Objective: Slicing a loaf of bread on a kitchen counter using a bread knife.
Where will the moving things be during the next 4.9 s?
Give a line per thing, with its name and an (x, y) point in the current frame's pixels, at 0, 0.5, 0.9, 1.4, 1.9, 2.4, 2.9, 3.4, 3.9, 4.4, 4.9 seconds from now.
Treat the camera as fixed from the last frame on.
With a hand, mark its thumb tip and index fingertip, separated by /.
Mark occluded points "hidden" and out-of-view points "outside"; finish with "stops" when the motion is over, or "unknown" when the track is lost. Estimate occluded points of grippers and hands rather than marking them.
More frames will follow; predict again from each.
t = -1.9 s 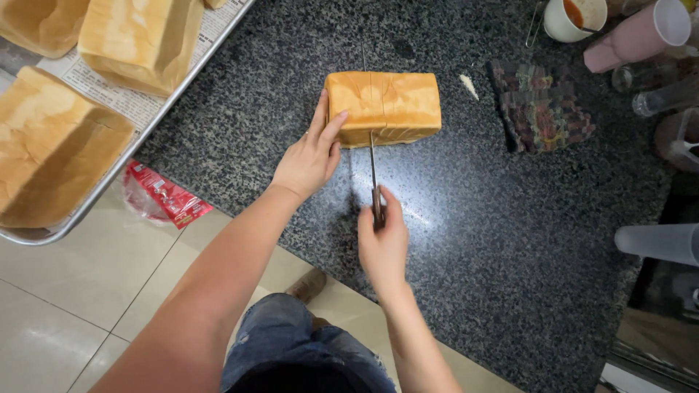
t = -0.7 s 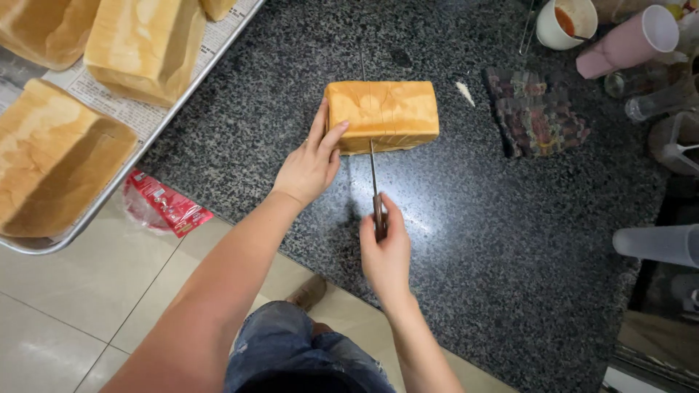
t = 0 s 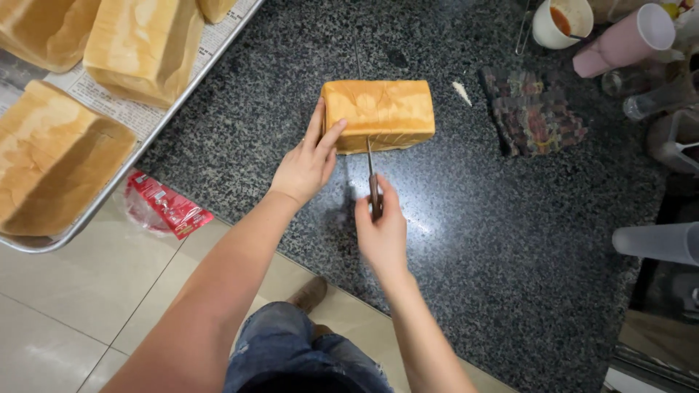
long bread knife with dark wooden handle: (369, 154) (369, 154) (369, 170) (368, 149) (370, 181) (368, 170) (367, 149) (366, 180) (365, 170) (368, 166) (368, 189)
right hand: (361, 201)/(377, 179) (360, 203)/(377, 182) (361, 224)/(377, 200) (361, 193)/(376, 174) (367, 237)/(377, 213) (364, 220)/(376, 198) (361, 191)/(375, 169) (364, 233)/(376, 209) (360, 222)/(372, 199) (364, 214)/(376, 192) (360, 246)/(374, 219)

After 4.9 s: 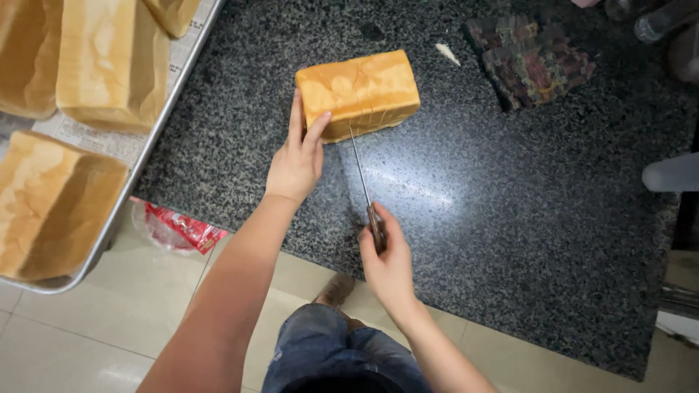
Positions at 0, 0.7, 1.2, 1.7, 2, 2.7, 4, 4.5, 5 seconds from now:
long bread knife with dark wooden handle: (362, 176) (361, 168) (354, 136) (359, 176) (352, 135) (353, 140) (358, 167) (356, 151) (357, 148)
right hand: (363, 234)/(373, 205) (363, 222)/(372, 193) (352, 179)/(362, 154) (361, 232)/(370, 204) (351, 175)/(361, 152) (353, 182)/(363, 157) (359, 220)/(367, 193) (357, 201)/(365, 172) (358, 194)/(366, 168)

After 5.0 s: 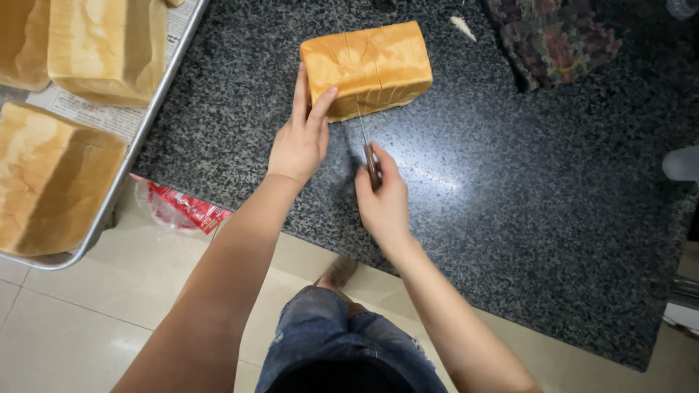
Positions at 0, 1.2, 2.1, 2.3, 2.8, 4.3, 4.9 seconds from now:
long bread knife with dark wooden handle: (363, 127) (361, 148) (363, 156) (357, 126) (361, 156) (362, 164) (360, 151)
right hand: (363, 174)/(372, 147) (362, 207)/(371, 178) (365, 214)/(374, 186) (357, 176)/(367, 152) (361, 214)/(372, 187) (370, 221)/(372, 190) (366, 207)/(367, 176)

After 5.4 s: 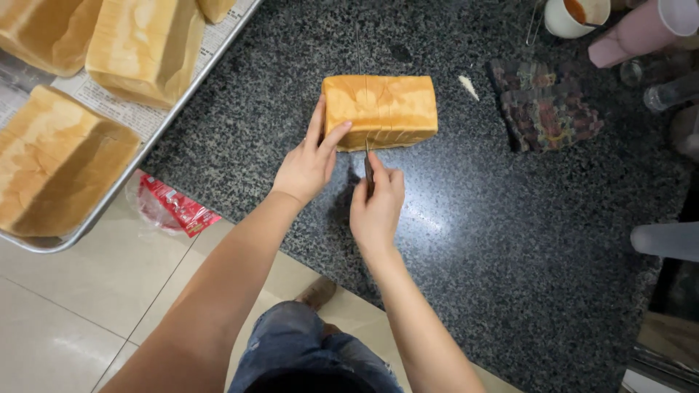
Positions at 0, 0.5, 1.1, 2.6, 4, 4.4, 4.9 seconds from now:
long bread knife with dark wooden handle: (367, 146) (369, 160) (371, 181) (371, 180) (370, 161) (369, 168) (370, 188)
right hand: (365, 182)/(369, 155) (366, 210)/(371, 182) (371, 239)/(377, 209) (369, 234)/(375, 205) (368, 206)/(372, 179) (369, 216)/(371, 190) (367, 244)/(371, 217)

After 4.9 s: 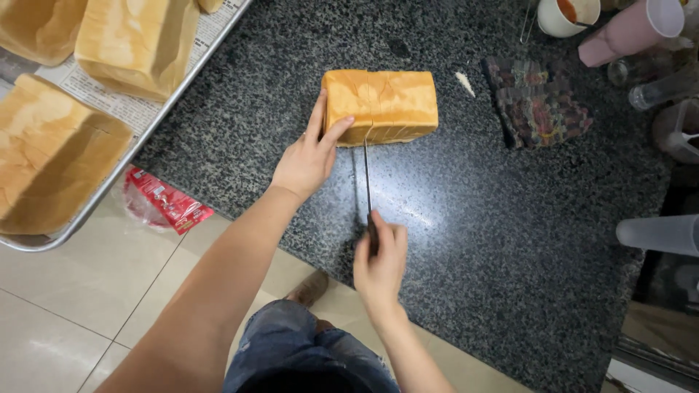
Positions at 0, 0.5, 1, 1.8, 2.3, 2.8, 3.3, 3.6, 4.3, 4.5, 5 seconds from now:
long bread knife with dark wooden handle: (368, 183) (367, 148) (366, 164) (364, 157) (368, 184) (366, 161) (364, 155) (366, 168) (365, 168) (367, 187) (369, 170)
left hand: (330, 140)/(350, 117) (331, 140)/(351, 116) (330, 140)/(350, 116) (330, 138)/(349, 114) (329, 139)/(349, 114) (329, 138)/(349, 114) (328, 139)/(342, 109) (328, 141)/(332, 106) stops
right hand: (365, 240)/(370, 213) (366, 191)/(368, 164) (362, 212)/(368, 185) (362, 203)/(366, 178) (369, 244)/(372, 213) (365, 209)/(369, 181) (362, 201)/(367, 174) (365, 218)/(369, 191) (363, 219)/(368, 191) (369, 246)/(371, 215) (369, 220)/(373, 191)

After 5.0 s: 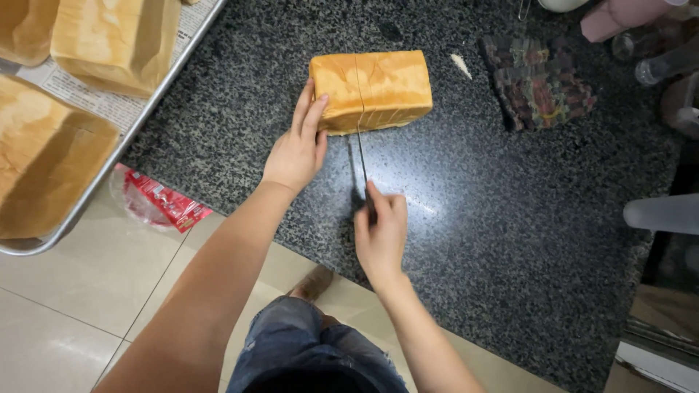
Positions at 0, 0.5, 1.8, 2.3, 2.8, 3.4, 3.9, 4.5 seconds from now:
long bread knife with dark wooden handle: (363, 160) (359, 138) (362, 164) (363, 174) (361, 137) (359, 146) (365, 170) (364, 104)
right hand: (364, 212)/(367, 182) (359, 180)/(363, 153) (366, 215)/(368, 189) (367, 227)/(368, 200) (360, 173)/(362, 147) (358, 187)/(362, 163) (367, 224)/(369, 196) (364, 186)/(372, 156)

